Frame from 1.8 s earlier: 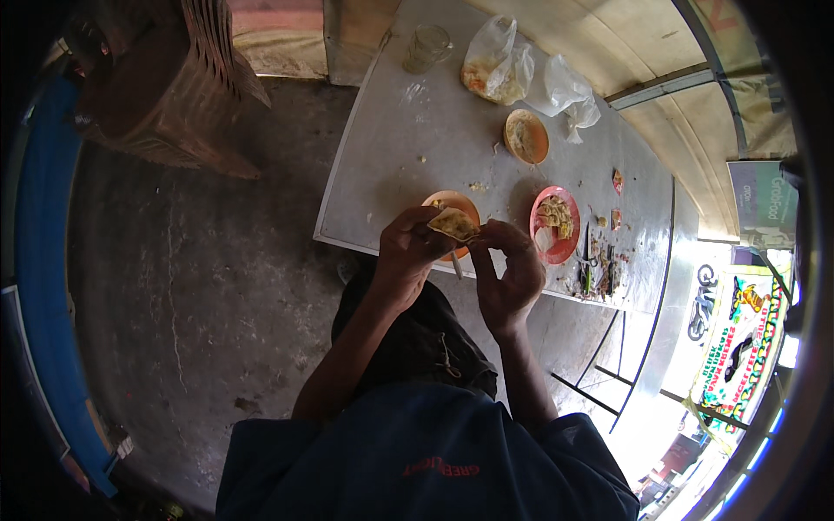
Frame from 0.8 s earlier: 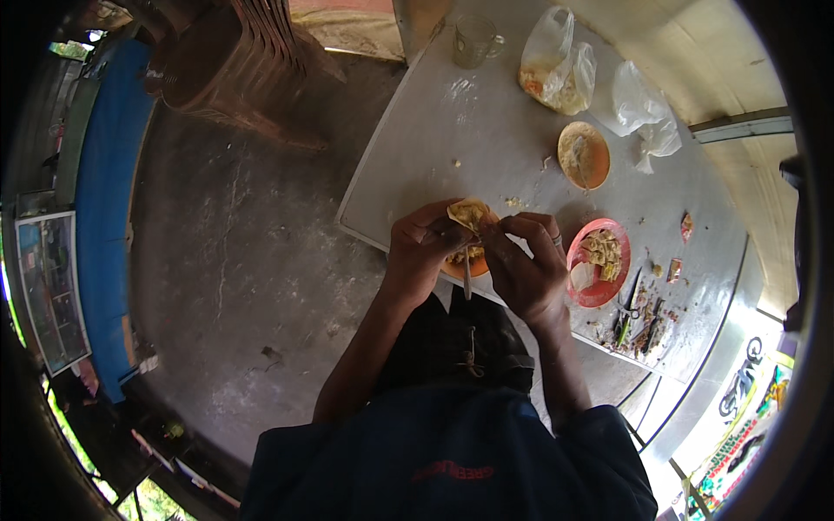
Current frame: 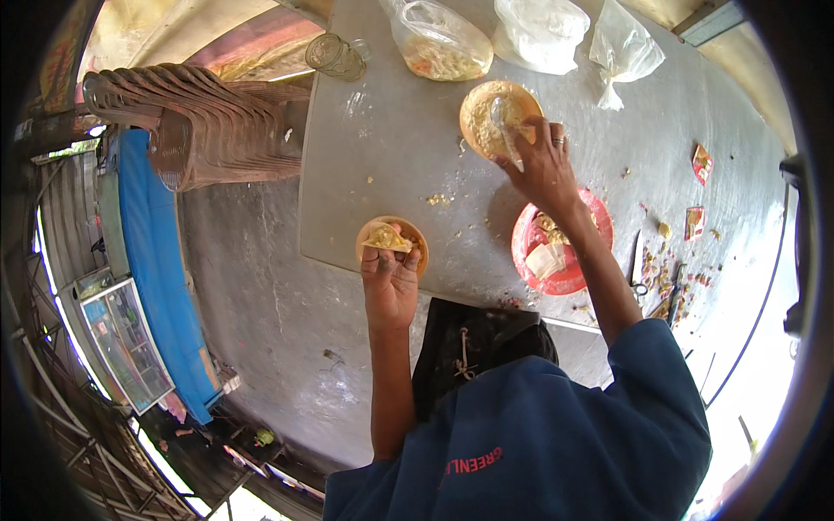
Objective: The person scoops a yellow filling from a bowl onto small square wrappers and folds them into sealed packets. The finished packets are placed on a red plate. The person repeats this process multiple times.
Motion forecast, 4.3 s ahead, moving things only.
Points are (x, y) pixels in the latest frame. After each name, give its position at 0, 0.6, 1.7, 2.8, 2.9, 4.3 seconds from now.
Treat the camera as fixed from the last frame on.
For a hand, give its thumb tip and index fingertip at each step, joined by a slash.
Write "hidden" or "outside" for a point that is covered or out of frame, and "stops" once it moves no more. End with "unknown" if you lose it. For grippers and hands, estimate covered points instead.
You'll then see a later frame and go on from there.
square wrapper packet with yellow filling: (387, 238) (360, 256) (333, 420) (360, 226) (356, 225) (351, 228)
left hand: (385, 259)/(380, 231) (356, 279)/(354, 242) (344, 418)/(331, 411) (351, 240)/(354, 213) (346, 239)/(350, 211) (350, 222)/(367, 205)
right hand: (499, 157)/(511, 128) (501, 182)/(500, 148) (347, 427)/(338, 432) (380, 243)/(383, 247) (375, 240)/(379, 249) (354, 253)/(342, 223)

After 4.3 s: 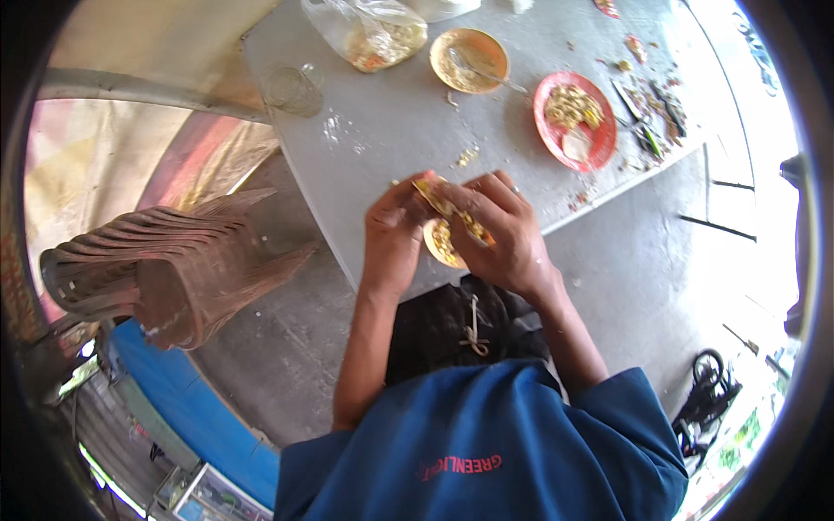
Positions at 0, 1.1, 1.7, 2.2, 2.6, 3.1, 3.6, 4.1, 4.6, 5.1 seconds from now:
square wrapper packet with yellow filling: (437, 199) (427, 205) (453, 202) (473, 296) (490, 299) (508, 262) (520, 235) (477, 249) (459, 244) (428, 218)
left hand: (427, 201)/(430, 175) (419, 212)/(412, 197) (436, 207)/(439, 183) (458, 303)/(464, 282) (481, 300)/(479, 281) (528, 213)/(526, 207) (496, 227)/(500, 221) (460, 241)/(467, 241) (445, 234)/(452, 229) (412, 217)/(420, 207)
right hand: (455, 222)/(438, 181) (486, 77)/(485, 66) (486, 199)/(455, 185) (504, 308)/(495, 284) (501, 299)/(500, 262) (537, 216)/(541, 191) (505, 229)/(501, 211) (468, 239)/(465, 237) (447, 222)/(449, 213) (441, 249)/(450, 229)

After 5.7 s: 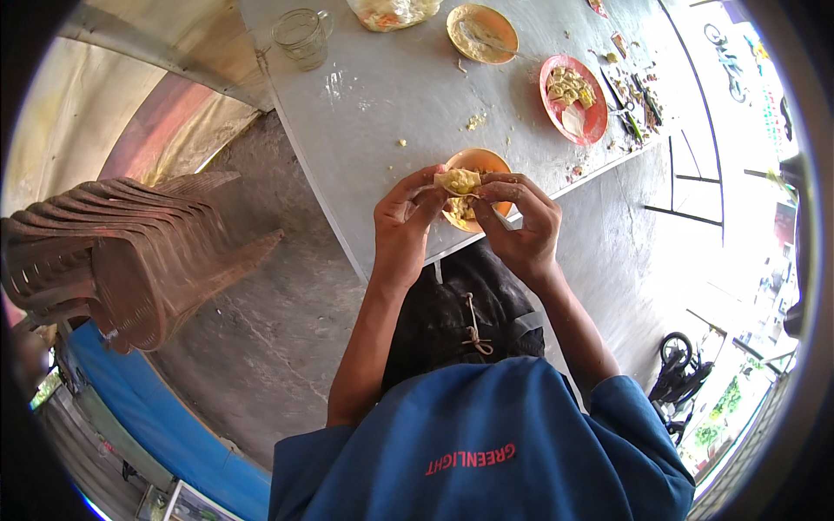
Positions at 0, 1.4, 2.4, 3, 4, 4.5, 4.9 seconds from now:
square wrapper packet with yellow filling: (457, 181) (484, 176) (526, 114) (565, 105) (587, 137) (569, 126) (571, 123)
left hand: (439, 193)/(440, 167) (468, 190)/(467, 167) (518, 131)/(515, 104) (551, 121)/(552, 98) (576, 140)/(576, 131) (556, 136)/(555, 126) (561, 131)/(563, 119)
right hand: (475, 200)/(481, 188) (506, 185)/(532, 132) (575, 120)/(583, 64) (587, 112)/(597, 83) (594, 146)/(596, 119) (584, 129)/(582, 109) (584, 128)/(584, 112)

